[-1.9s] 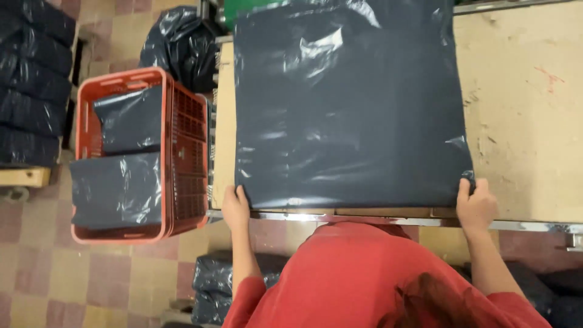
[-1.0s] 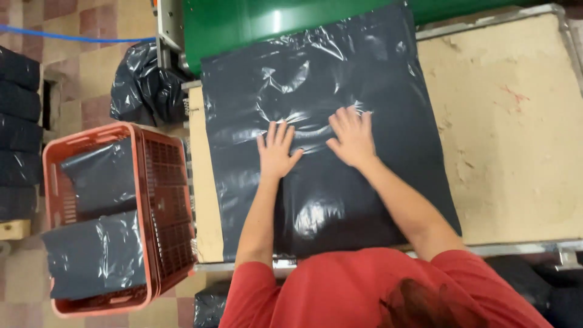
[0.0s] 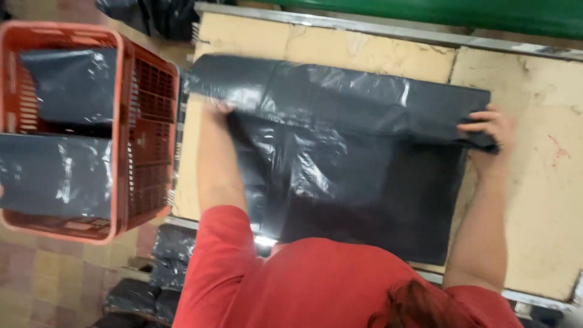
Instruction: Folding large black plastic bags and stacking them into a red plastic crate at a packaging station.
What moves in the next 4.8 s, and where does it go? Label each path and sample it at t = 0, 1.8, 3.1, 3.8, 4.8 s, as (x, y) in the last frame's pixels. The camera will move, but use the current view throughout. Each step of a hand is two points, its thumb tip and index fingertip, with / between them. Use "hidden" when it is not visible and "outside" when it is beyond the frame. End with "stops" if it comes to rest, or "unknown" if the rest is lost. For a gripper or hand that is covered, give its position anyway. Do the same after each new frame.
large black plastic bag: (342, 150) (328, 161) (322, 174) (347, 211) (386, 198)
right hand: (472, 118)/(466, 122) (486, 151)/(492, 158) (390, 178)/(418, 163) (304, 250)/(303, 237) (366, 253)/(365, 243)

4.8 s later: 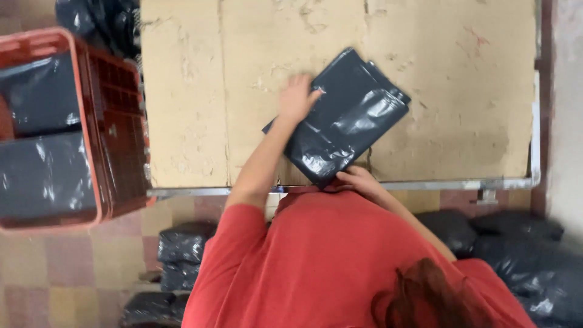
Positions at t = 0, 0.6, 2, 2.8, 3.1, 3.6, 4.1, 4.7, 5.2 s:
large black plastic bag: (339, 117) (294, 84) (40, 90) (30, 93) stops
left hand: (321, 94)/(308, 81) (223, 134)/(203, 119) (50, 103)/(3, 78) (54, 82)/(16, 62) (155, 119)/(137, 98) (271, 132)/(261, 118) (240, 106)/(230, 98) (236, 112)/(230, 100) (234, 113)/(229, 103)
right hand: (335, 174)/(336, 170) (307, 107)/(314, 103) (71, 107)/(35, 71) (83, 97)/(60, 79) (219, 90)/(211, 70) (347, 107)/(361, 88) (333, 112)/(351, 91) stops

